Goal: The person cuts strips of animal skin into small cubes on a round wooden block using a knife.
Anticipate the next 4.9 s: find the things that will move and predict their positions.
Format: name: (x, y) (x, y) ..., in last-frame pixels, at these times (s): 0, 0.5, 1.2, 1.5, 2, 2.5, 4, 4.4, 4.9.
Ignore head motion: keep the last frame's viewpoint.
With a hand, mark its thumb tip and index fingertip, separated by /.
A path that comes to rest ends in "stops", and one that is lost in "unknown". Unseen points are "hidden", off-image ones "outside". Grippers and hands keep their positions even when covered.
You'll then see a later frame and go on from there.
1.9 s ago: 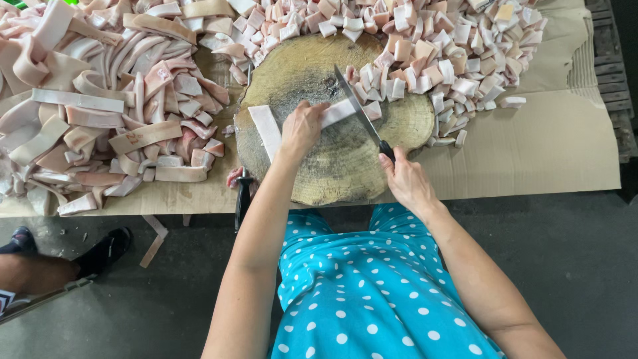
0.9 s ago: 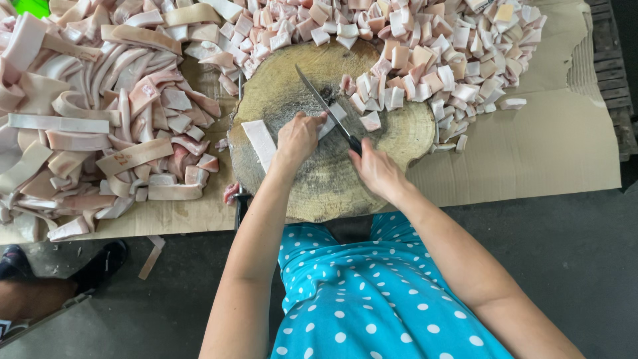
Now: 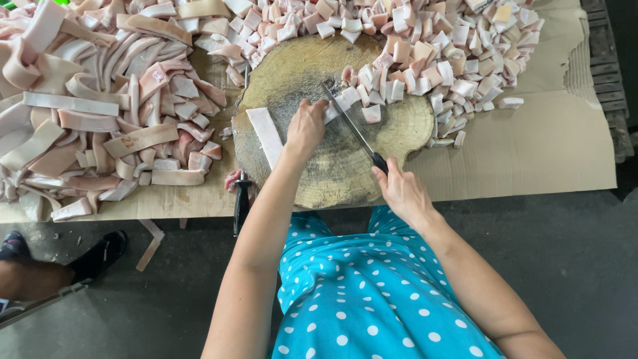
black-handled knife: (356, 132) (348, 125) (335, 92) (358, 123) (348, 144) (332, 120) (399, 58) (360, 91) (368, 112)
left hand: (321, 111)/(325, 103) (318, 114)/(328, 106) (306, 108)/(309, 108) (319, 113)/(314, 106) (315, 112)/(313, 110) (314, 115)/(317, 111) (314, 77)/(315, 52) (285, 146)/(261, 141) (286, 141)/(259, 122)
right hand: (375, 169)/(388, 166) (368, 168)/(381, 165) (352, 130)/(364, 131) (375, 162)/(389, 163) (366, 184)/(382, 183) (351, 164)/(364, 160) (406, 102)/(421, 104) (375, 126)/(388, 130) (383, 149)/(394, 152)

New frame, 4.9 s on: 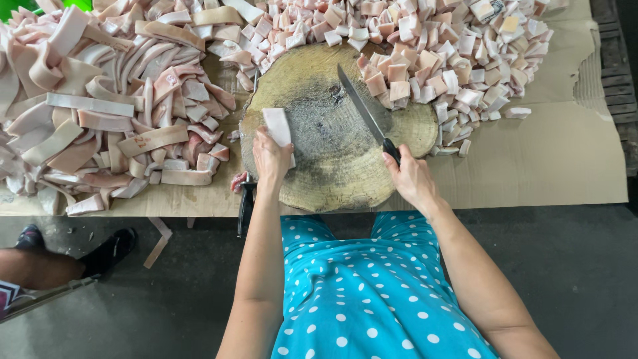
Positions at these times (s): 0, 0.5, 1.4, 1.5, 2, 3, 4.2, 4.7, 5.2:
black-handled knife: (371, 118) (373, 114) (360, 132) (355, 125) (345, 99) (353, 145) (371, 104) (359, 139) (340, 110)
white strip of animal skin: (279, 135) (340, 123) (328, 118) (328, 120) (326, 114) (327, 119) (321, 125) (340, 112) (336, 116)
left hand: (289, 146)/(263, 127) (331, 124)/(329, 114) (338, 117)/(335, 112) (338, 117)/(335, 114) (341, 119)/(343, 104) (331, 125)/(324, 113) (320, 137)/(313, 113) (326, 120)/(330, 107) (330, 124)/(332, 114)
right hand: (385, 155)/(396, 158) (383, 154)/(396, 153) (378, 174)/(392, 171) (373, 166)/(386, 162) (360, 138)/(373, 135) (370, 182)/(384, 182) (382, 144)/(394, 145) (376, 179)/(389, 177) (356, 150)/(368, 150)

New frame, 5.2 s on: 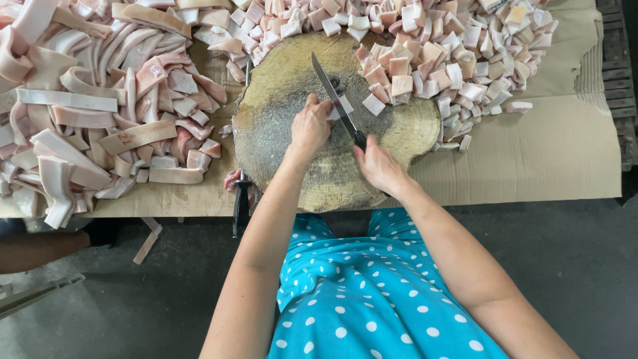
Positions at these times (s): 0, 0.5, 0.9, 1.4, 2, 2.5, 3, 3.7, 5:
black-handled knife: (339, 105) (348, 96) (344, 126) (339, 117) (341, 105) (377, 90) (325, 104) (258, 117) (252, 110)
white strip of animal skin: (334, 111) (326, 116) (330, 107) (333, 111) (328, 116) (348, 104) hidden hidden hidden
left hand: (327, 119)/(329, 109) (319, 125)/(318, 98) (324, 116)/(319, 104) (330, 121)/(327, 110) (328, 124)/(326, 108) (345, 113)/(342, 95) (296, 108)/(291, 89) (169, 109)/(146, 74) (71, 146)/(17, 139)
right hand: (354, 147)/(366, 146) (364, 134)/(375, 135) (363, 167)/(376, 166) (356, 160)/(369, 157) (352, 131)/(360, 136) (385, 124)/(391, 134) (341, 138)/(353, 146) (276, 143)/(291, 141) (269, 139)/(286, 137)

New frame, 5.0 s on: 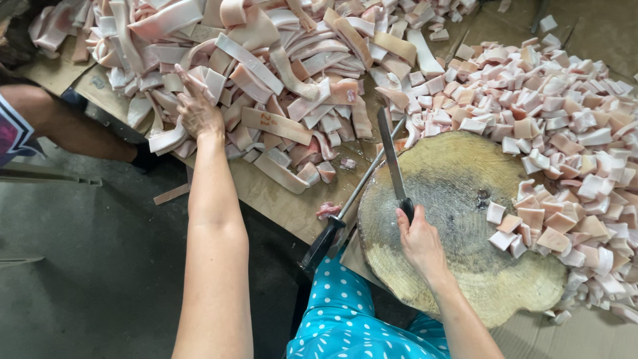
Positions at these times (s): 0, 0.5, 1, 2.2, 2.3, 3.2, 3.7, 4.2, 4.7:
black-handled knife: (396, 172) (406, 164) (481, 214) (522, 243) (518, 244) (520, 255) (524, 258) (504, 262) (502, 222)
bunch of pale pink skin strips: (197, 92) (344, 85) (461, 206) (437, 209) (439, 213) (435, 207) (437, 213) stops
long white strip of animal skin: hidden hidden hidden (427, 202) (426, 205) (459, 227) (468, 216) (463, 212) (462, 216)
left hand: (206, 94)/(175, 69) (345, 108)/(321, 58) (446, 184)/(450, 130) (413, 196)/(399, 186) (412, 186)/(401, 183) (415, 201)/(434, 181) (461, 224)/(476, 205) (473, 215)/(480, 212) (468, 221)/(483, 216)
right hand: (399, 209)/(409, 213) (409, 202)/(414, 211) (478, 251)/(478, 262) (514, 289)/(522, 293) (509, 290)/(516, 293) (514, 298)/(521, 302) (518, 302)/(521, 306) (495, 313)/(506, 318) (493, 270)/(502, 272)

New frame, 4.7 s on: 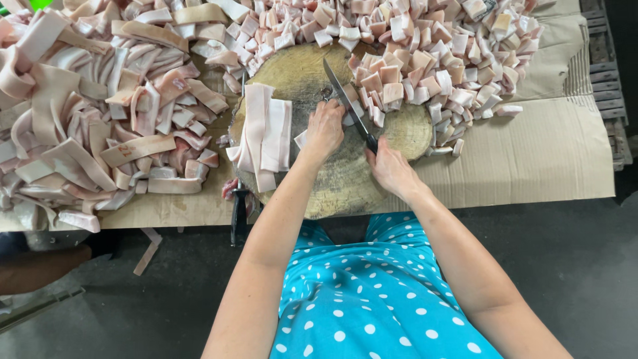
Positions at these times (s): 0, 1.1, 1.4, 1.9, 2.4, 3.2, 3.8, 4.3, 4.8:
black-handled knife: (351, 108) (354, 139) (340, 118) (354, 108) (355, 131) (330, 84) (350, 126) (342, 116) (352, 104)
long white strip of animal skin: (330, 124) (327, 121) (329, 124) (323, 126) (334, 108) (332, 117) (334, 109) (338, 114) (336, 120)
left hand: (334, 124)/(344, 113) (329, 125)/(330, 116) (328, 126)/(332, 118) (320, 145)/(312, 120) (333, 122)/(329, 105) (330, 132)/(330, 108) (331, 120)/(327, 106) (331, 122)/(332, 114) (336, 129)/(333, 111)
right hand: (367, 149)/(380, 146) (373, 181)/(386, 181) (358, 157)/(370, 156) (374, 145)/(385, 148) (378, 172)/(392, 171) (351, 123)/(364, 122) (371, 165)/(385, 163) (362, 155)/(376, 151) (363, 127)/(368, 129)

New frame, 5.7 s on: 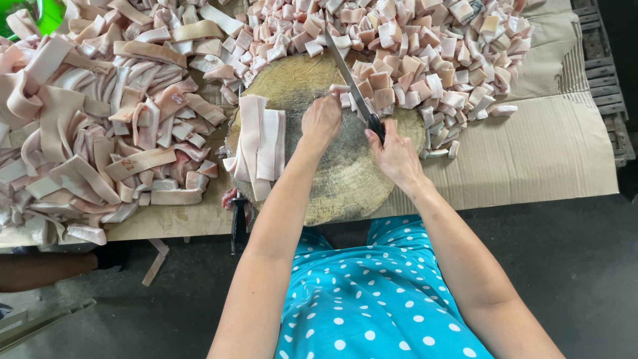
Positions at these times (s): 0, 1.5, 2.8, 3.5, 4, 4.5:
black-handled knife: (354, 88) (353, 113) (367, 125) (343, 120) (353, 113) (347, 130)
pale strip of animal skin: hidden (268, 142) (328, 118) (332, 123) (320, 128) (326, 118)
left hand: (338, 96)/(335, 103) (277, 137)/(263, 131) (332, 126)/(328, 111) (326, 126)/(332, 121) (318, 148)/(308, 124) (327, 127)/(322, 112)
right hand: (369, 131)/(381, 126) (370, 151)/(384, 147) (385, 166)/(397, 165) (363, 160)/(377, 157) (372, 151)/(384, 152) (368, 170)/(383, 169)

